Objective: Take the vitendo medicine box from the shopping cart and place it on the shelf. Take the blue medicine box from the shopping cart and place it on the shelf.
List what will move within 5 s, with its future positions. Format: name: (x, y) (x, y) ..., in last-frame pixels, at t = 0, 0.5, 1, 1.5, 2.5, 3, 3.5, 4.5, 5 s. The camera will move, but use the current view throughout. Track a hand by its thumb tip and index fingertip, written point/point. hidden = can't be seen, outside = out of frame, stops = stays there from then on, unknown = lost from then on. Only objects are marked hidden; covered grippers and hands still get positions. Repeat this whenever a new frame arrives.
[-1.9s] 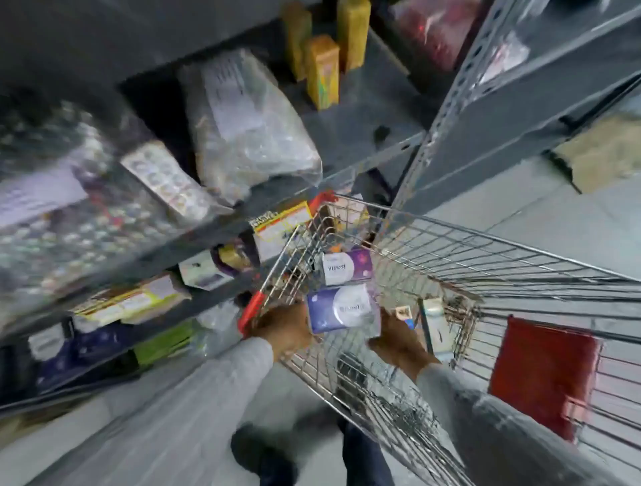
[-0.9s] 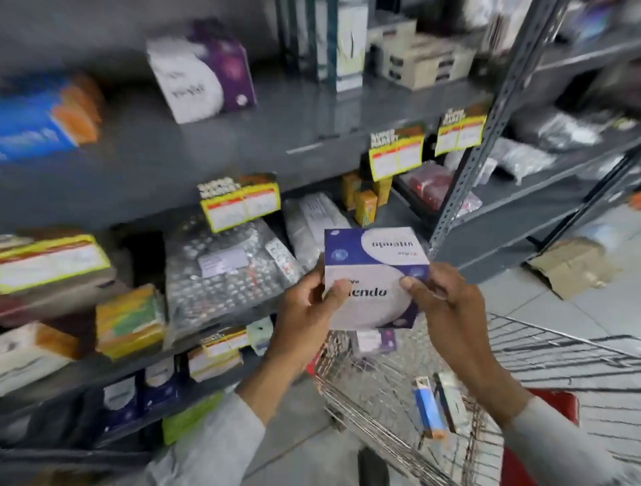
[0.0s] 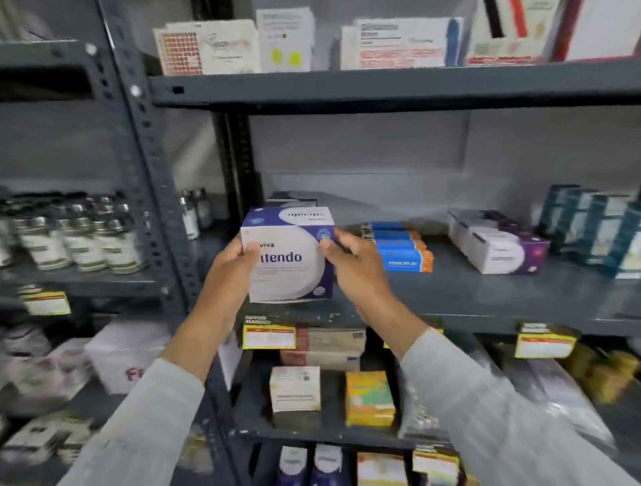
white and indigo vitendo box: (288, 255) (282, 253) (270, 254) stops
blue and orange Vivalyn box: outside outside outside outside outside outside (487, 284) (408, 277) (408, 277)
left hand: (254, 244)/(271, 235) (239, 230)/(262, 241) (334, 280)/(330, 261) outside outside outside/(623, 429) (401, 288)/(385, 266) (455, 333)/(453, 304) outside
right hand: (323, 238)/(318, 231) (302, 257)/(303, 234) (435, 307)/(429, 286) outside outside outside (526, 300)/(514, 269) (547, 322)/(535, 307) outside

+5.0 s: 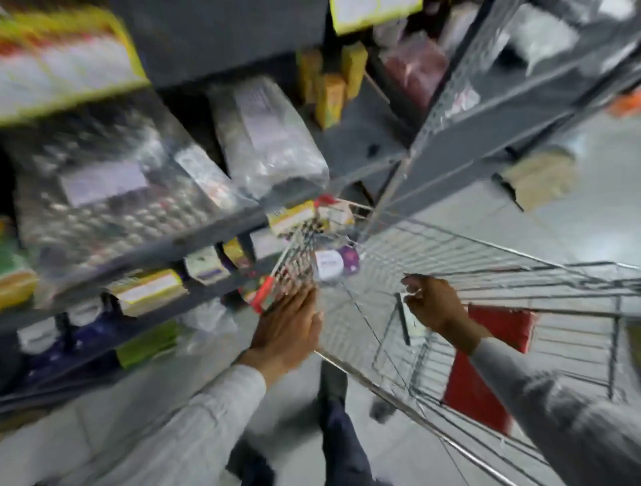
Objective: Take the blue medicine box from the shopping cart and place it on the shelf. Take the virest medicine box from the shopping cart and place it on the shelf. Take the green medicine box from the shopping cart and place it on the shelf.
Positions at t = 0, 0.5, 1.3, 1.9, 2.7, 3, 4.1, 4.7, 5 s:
white and purple virest box: (337, 263) (337, 263) (354, 267) hidden outside outside stops
teal green and white box: (410, 319) (410, 319) (410, 319) (410, 319) (410, 319) (410, 319) (408, 306) (419, 282) (498, 84)
left hand: (319, 308)/(314, 280) (321, 316)/(320, 291) (326, 306)/(315, 275) unknown
right hand: (410, 302)/(402, 286) (393, 323)/(397, 312) (362, 290)/(365, 252) unknown

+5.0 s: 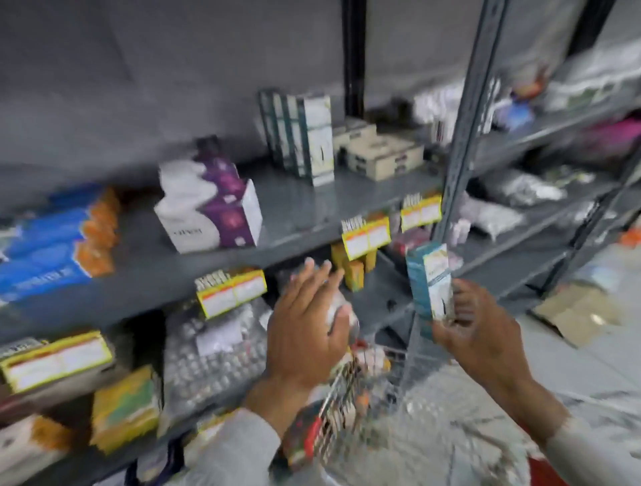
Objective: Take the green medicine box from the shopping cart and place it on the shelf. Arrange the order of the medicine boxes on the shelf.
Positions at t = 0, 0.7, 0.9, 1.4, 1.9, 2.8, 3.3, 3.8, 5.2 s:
teal green and white box: (431, 283) (338, 156) (336, 163) (337, 158) stops
left hand: (343, 304)/(338, 271) (332, 223)/(305, 200) (333, 224)/(307, 201) (332, 223)/(308, 199) (330, 217)/(309, 191) (159, 270)/(147, 253) (158, 270)/(150, 258) (149, 267)/(140, 250) outside
right hand: (429, 327)/(443, 288) (330, 187)/(349, 155) (333, 203)/(355, 157) (326, 192)/(351, 179) (330, 190)/(356, 169) (233, 216)/(229, 172) (232, 210)/(230, 175) (231, 211)/(240, 168) (87, 269)/(73, 250)

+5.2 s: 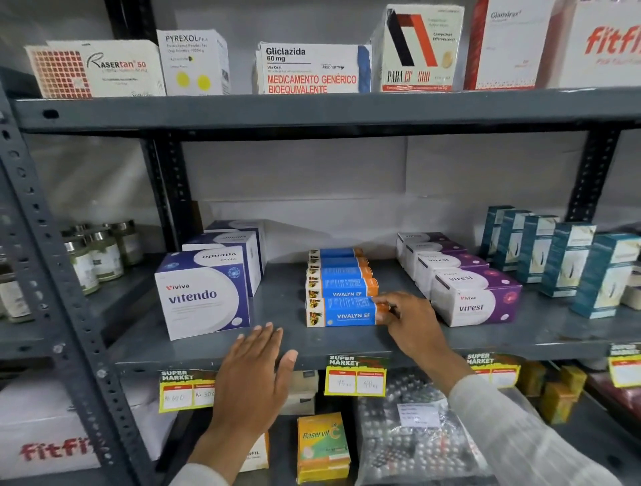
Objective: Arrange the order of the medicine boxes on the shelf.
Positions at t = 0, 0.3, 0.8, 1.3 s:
left hand: (291, 352)/(280, 330) (187, 353)/(180, 332) (120, 283)/(169, 285) (133, 280)/(176, 283)
right hand: (381, 316)/(374, 299) (312, 307)/(308, 286) (227, 288)/(214, 293) (223, 288)/(212, 291)

